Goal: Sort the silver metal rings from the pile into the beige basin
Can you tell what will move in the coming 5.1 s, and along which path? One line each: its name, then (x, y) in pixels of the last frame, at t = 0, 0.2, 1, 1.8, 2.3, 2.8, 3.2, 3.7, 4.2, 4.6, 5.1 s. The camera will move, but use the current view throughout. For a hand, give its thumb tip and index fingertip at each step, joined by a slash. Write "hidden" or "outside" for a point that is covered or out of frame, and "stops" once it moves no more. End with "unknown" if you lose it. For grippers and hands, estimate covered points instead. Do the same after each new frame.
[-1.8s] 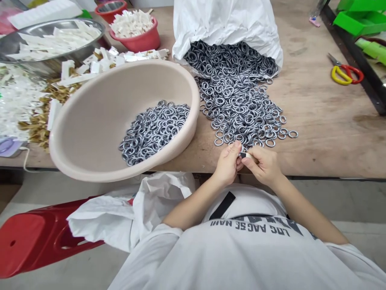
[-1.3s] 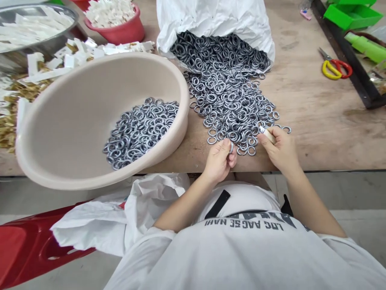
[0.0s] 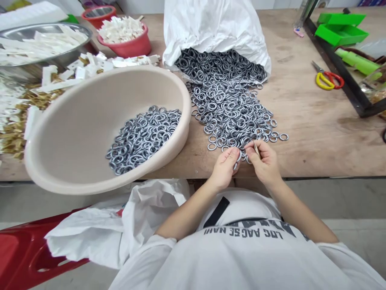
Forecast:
small knife with pale handle: (257, 151) (244, 159) (263, 153) (248, 149) (254, 152) (242, 159) (265, 147) (287, 136) (277, 142) (254, 156) (253, 157)
silver metal ring: (239, 156) (236, 155) (230, 151) hidden hidden hidden hidden hidden hidden hidden hidden
silver metal ring: hidden hidden hidden (235, 152) (235, 153) (235, 156) (239, 162) (230, 149) hidden hidden hidden
silver metal ring: (283, 137) (283, 137) (283, 137) (283, 137) (283, 137) (283, 137) (283, 137) (270, 142) (255, 148) (242, 153) (237, 151)
bunch of silver metal rings: (235, 166) (233, 164) (231, 158) (233, 168) (231, 169) (231, 172) (229, 168) (226, 164) (237, 169) (235, 171) (233, 169)
left hand: (239, 148)/(237, 161) (237, 146)/(235, 157) (234, 145)/(237, 147) (235, 148)/(236, 154) (235, 146)/(235, 159) (235, 148)/(234, 158) (237, 154)/(234, 166) (228, 144)/(230, 152) (243, 149)/(243, 151) (239, 150)/(239, 160) (235, 150)/(236, 154)
right hand: (247, 152)/(245, 151) (239, 162)/(244, 164) (256, 154)/(259, 147) (238, 147)/(239, 143) (243, 151)/(240, 150) (239, 162)/(244, 169) (254, 142)/(257, 153) (281, 138)/(283, 136) (265, 144)/(265, 142) (243, 156)/(239, 149) (241, 157)/(238, 151)

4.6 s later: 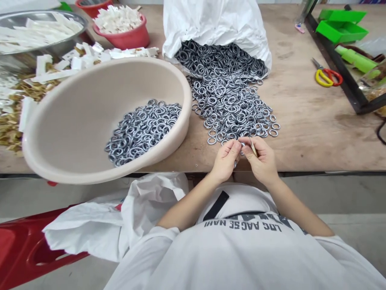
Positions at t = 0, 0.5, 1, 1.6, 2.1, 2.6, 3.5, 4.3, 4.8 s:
small knife with pale handle: (253, 148) (253, 149) (243, 147) (265, 137) (280, 131) (248, 143) (245, 148) (239, 148) (249, 147)
silver metal ring: (242, 146) (237, 144) (232, 147) (237, 156) (231, 151) hidden hidden hidden hidden
bunch of silver metal rings: (235, 164) (232, 162) (230, 163) (232, 169) (226, 160) (233, 162) (230, 160) (230, 157) (232, 163)
left hand: (239, 143)/(239, 153) (235, 142)/(236, 147) (232, 138)/(232, 151) (235, 142)/(232, 156) (234, 141)/(230, 150) (239, 142)/(236, 141) (234, 138)/(236, 144) (236, 138)/(234, 145) (238, 142)/(236, 148)
right hand: (243, 148)/(239, 142) (241, 149)/(238, 144) (238, 152)/(239, 150) (252, 138)/(252, 146) (274, 132)/(275, 135) (239, 139)/(240, 145) (243, 151)/(242, 150) (240, 148)/(243, 151) (235, 148)/(239, 149)

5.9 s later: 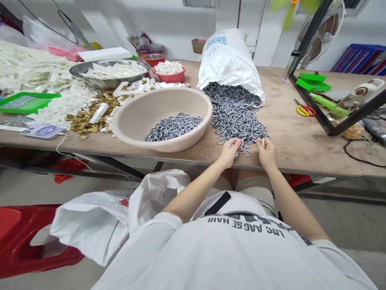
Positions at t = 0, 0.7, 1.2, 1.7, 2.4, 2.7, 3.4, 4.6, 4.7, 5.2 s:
small knife with pale handle: (264, 143) (243, 144) (245, 135) (248, 127) (245, 128) (245, 128) (241, 134) stops
left hand: (243, 138)/(243, 143) (235, 134)/(236, 138) (193, 109)/(192, 106) unknown
right hand: (257, 139)/(262, 148) (239, 143)/(238, 137) unknown

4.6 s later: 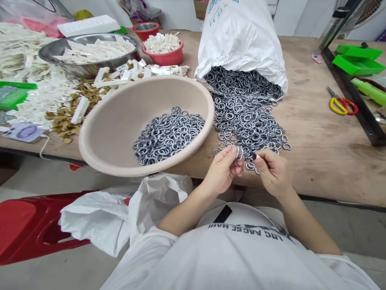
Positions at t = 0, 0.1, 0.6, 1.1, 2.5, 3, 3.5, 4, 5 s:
small knife with pale handle: (256, 157) (252, 161) (253, 159) (255, 158) (263, 156) (224, 178) (256, 162) (246, 171) (233, 158)
silver metal ring: (239, 153) (240, 154) (242, 161) (244, 155) (228, 162) (197, 173) hidden hidden hidden
silver metal ring: hidden hidden hidden hidden hidden (221, 173) (243, 166) (238, 162) (217, 171)
left hand: (241, 147)/(239, 159) (241, 148)/(240, 160) (245, 155)/(242, 166) (243, 152)/(247, 156) (229, 156)/(230, 166) (199, 161)/(199, 164) (243, 166)/(239, 177) (241, 160)/(238, 173) (219, 169)/(223, 173)
right hand: (255, 159)/(253, 162) (250, 164)/(251, 167) (252, 158)/(252, 164) (243, 162)/(246, 152) (253, 152)/(255, 160) (226, 177)/(225, 176) (243, 165)/(243, 163) (244, 171)/(245, 173) (229, 161)/(229, 154)

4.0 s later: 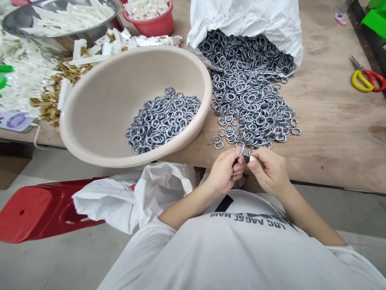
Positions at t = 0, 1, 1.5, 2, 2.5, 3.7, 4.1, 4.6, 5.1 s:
small knife with pale handle: (250, 160) (235, 145) (228, 150) (253, 149) (245, 156) (243, 150) (256, 151) (248, 166) (263, 146)
silver metal ring: (241, 150) (217, 159) hidden hidden hidden hidden hidden hidden hidden
silver metal ring: hidden hidden hidden (240, 150) (239, 149) (228, 150) (240, 162) (242, 158) (232, 159)
bunch of silver metal rings: hidden (208, 177) (201, 155) hidden hidden (219, 157) (221, 161) (223, 167) (227, 173)
left hand: (244, 147)/(240, 162) (219, 158)/(224, 162) (213, 150)/(208, 156) (239, 148)/(239, 159) (240, 145)/(237, 159) (228, 150)/(228, 152) (239, 150)/(237, 165) (242, 148)/(240, 163) (235, 149)/(231, 166)
right hand: (248, 161)/(248, 161) (230, 149)/(230, 141) (229, 151)/(232, 150) (241, 149)/(242, 147) (243, 159)/(249, 163) (233, 151)/(234, 155) (245, 155)/(244, 153) (242, 170)/(255, 175) (254, 148)/(257, 153)

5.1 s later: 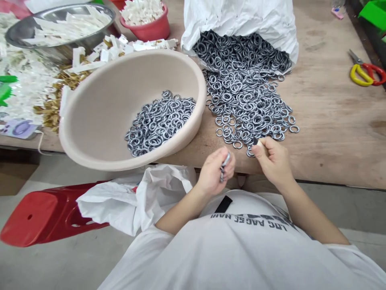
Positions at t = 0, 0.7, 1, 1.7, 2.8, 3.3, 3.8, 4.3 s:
small knife with pale handle: (259, 145) (244, 152) (244, 152) (248, 157) (238, 163) (228, 136) (239, 145) (246, 154)
silver metal ring: hidden (232, 155) (235, 157) (237, 155) (234, 156) (208, 159) hidden hidden
bunch of silver metal rings: (222, 174) (210, 159) (220, 160) (232, 171) (227, 172) (202, 171) (209, 157) (230, 170)
left hand: (229, 150)/(226, 166) (222, 152)/(223, 153) (234, 154)/(236, 149) (238, 148)/(237, 162) (233, 151)/(231, 164) (207, 154)/(213, 161) (220, 151)/(220, 154) (232, 150)/(235, 162)
right hand: (250, 148)/(253, 152) (234, 149)/(236, 157) (235, 151)/(235, 152) (240, 160)/(244, 159) (233, 167)/(240, 174) (225, 141)/(227, 134) (224, 146)/(232, 152) (231, 158)/(230, 148)

